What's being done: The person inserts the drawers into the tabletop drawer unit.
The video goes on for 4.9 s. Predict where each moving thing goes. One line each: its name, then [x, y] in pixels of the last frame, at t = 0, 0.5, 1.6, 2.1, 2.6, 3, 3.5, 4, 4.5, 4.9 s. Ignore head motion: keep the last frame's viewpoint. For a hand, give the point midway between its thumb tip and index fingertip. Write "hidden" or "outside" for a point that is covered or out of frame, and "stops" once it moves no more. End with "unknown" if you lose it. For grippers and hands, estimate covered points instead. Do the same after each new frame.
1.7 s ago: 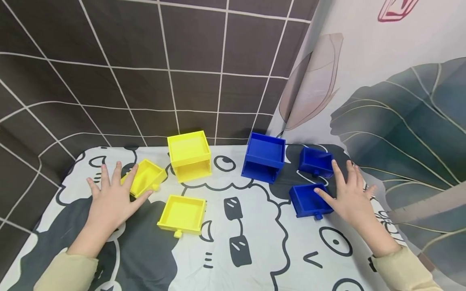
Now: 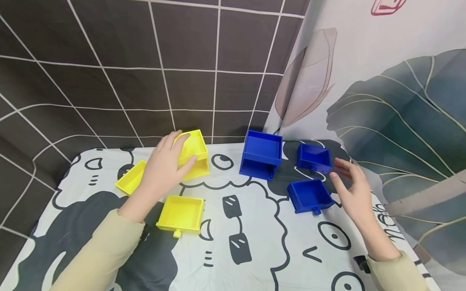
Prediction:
blue plastic drawer: [310, 196] [310, 196] [310, 196] [310, 196] [310, 196] [310, 196] [310, 196] [310, 196] [303, 191] [294, 191]
left hand: [193, 147] [227, 145] [252, 141] [253, 140] [255, 138] [255, 138] [253, 138] [247, 139] stops
right hand: [338, 167] [346, 172] [344, 202] [338, 213] [327, 216] [325, 213] [321, 211] [318, 209] [311, 204] [303, 204]

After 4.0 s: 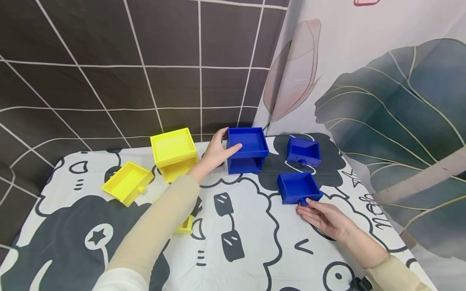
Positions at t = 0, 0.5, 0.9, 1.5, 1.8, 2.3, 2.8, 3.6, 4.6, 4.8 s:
blue plastic drawer: [299, 188] [293, 186] [284, 186] [260, 181] [254, 178] [252, 175] [252, 172] [251, 170] [249, 167] [249, 165]
right hand: [308, 202] [301, 199] [293, 198] [270, 193] [264, 191] [262, 189] [261, 186] [260, 182] [256, 178] [255, 175]

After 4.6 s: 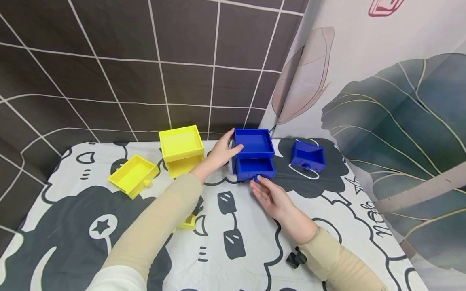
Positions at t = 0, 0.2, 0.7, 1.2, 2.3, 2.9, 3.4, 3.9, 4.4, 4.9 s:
right hand: [261, 179] [260, 176] [259, 166] [258, 164] [293, 175] [312, 177] [316, 171] [315, 168] [312, 165] [309, 164]

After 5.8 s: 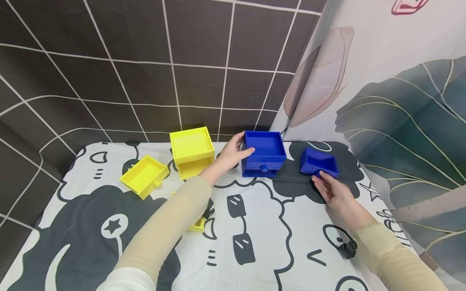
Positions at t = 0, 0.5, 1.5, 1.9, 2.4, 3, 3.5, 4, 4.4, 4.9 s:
blue plastic drawer: [319, 163] [314, 174] [295, 191] [282, 191] [267, 190] [265, 186] [264, 184] [265, 182] [265, 179] [264, 176]
right hand: [324, 173] [319, 185] [298, 206] [286, 207] [272, 204] [269, 199] [268, 197] [268, 194] [267, 190] [266, 183]

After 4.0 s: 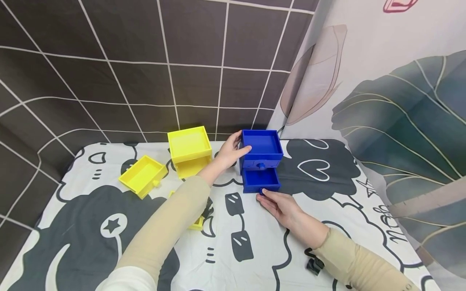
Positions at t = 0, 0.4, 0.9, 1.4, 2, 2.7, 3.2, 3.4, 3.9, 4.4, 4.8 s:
right hand: [265, 192] [265, 188] [263, 180] [262, 174] [264, 177] [257, 173] [239, 156] [229, 151] [216, 138] [211, 134] [208, 133]

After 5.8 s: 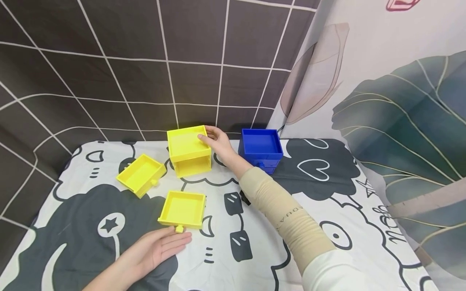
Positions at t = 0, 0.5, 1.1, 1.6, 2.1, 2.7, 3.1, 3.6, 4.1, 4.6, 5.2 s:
yellow plastic drawer: [183, 210] [179, 209] [176, 205] [178, 196] [182, 186] [185, 178] [188, 176] [189, 174] [190, 172] [191, 168] [191, 164]
left hand: [179, 231] [185, 230] [184, 223] [187, 212] [191, 200] [194, 194] [196, 190] [196, 189] [196, 187] [197, 179] [196, 169]

